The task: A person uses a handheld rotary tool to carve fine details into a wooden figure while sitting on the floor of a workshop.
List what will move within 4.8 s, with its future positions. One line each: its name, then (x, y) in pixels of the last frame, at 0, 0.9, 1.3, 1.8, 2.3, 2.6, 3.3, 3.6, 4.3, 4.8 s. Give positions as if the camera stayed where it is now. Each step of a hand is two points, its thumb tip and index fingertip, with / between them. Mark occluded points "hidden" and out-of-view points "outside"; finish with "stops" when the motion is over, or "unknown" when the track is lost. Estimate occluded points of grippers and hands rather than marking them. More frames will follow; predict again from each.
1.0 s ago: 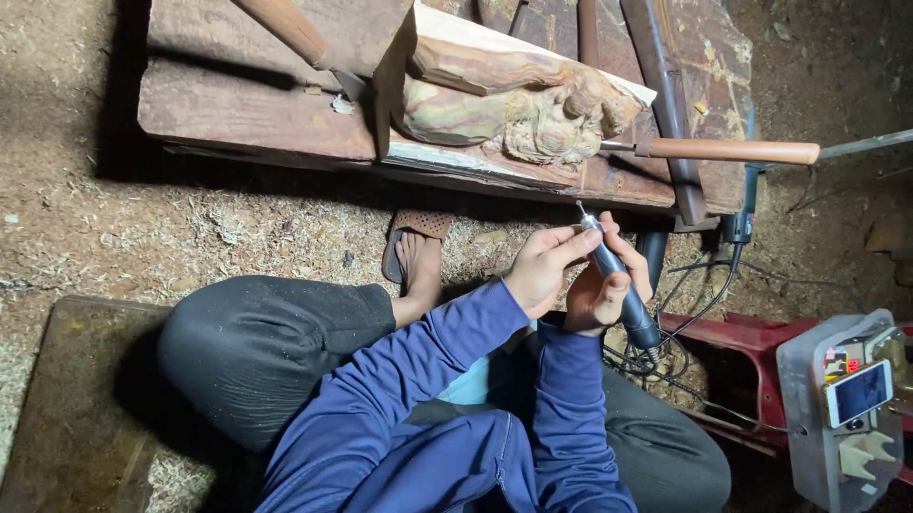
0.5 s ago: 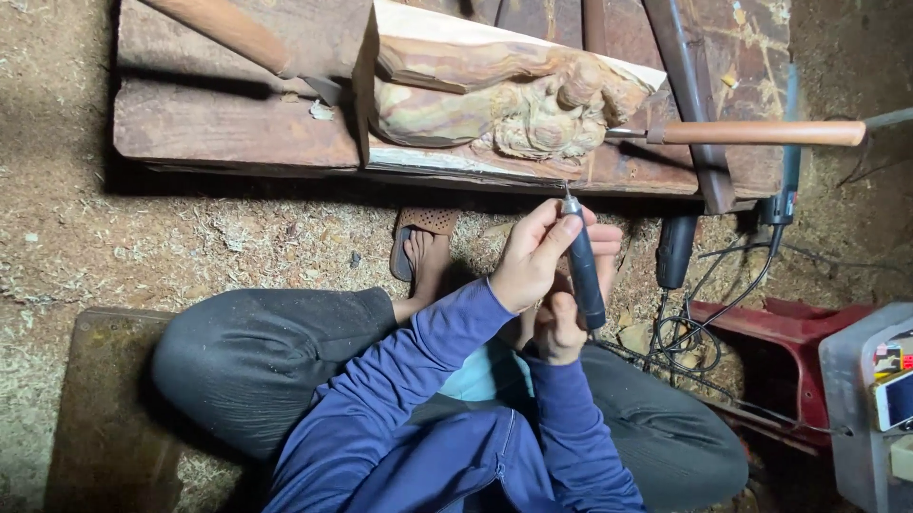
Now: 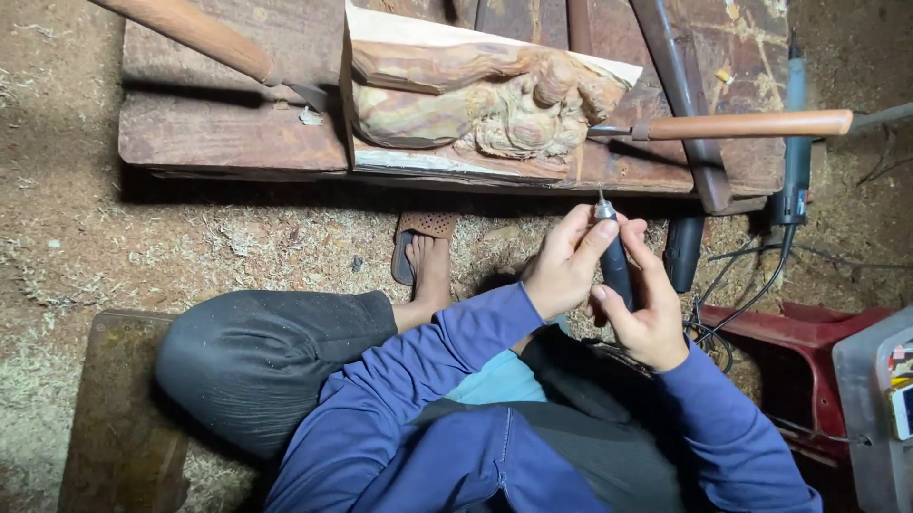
dark handheld rotary carving tool with silver tip: (615, 265) (545, 217) (529, 197) stops
left hand: (616, 219)/(629, 218) (527, 190)/(537, 204) (517, 170)/(531, 188) (515, 172)/(530, 176) (520, 174)/(536, 178) (512, 177)/(532, 170) (517, 173)/(535, 177) (521, 171)/(536, 182) (520, 169)/(535, 180) (521, 167)/(537, 169)
right hand: (597, 290)/(627, 229) (539, 240)/(545, 198) (525, 225)/(533, 180) (524, 226)/(527, 180) (528, 230)/(529, 186) (526, 228)/(525, 185) (524, 229)/(524, 186) (526, 229)/(528, 184) (522, 226)/(527, 182) (522, 222)/(528, 178)

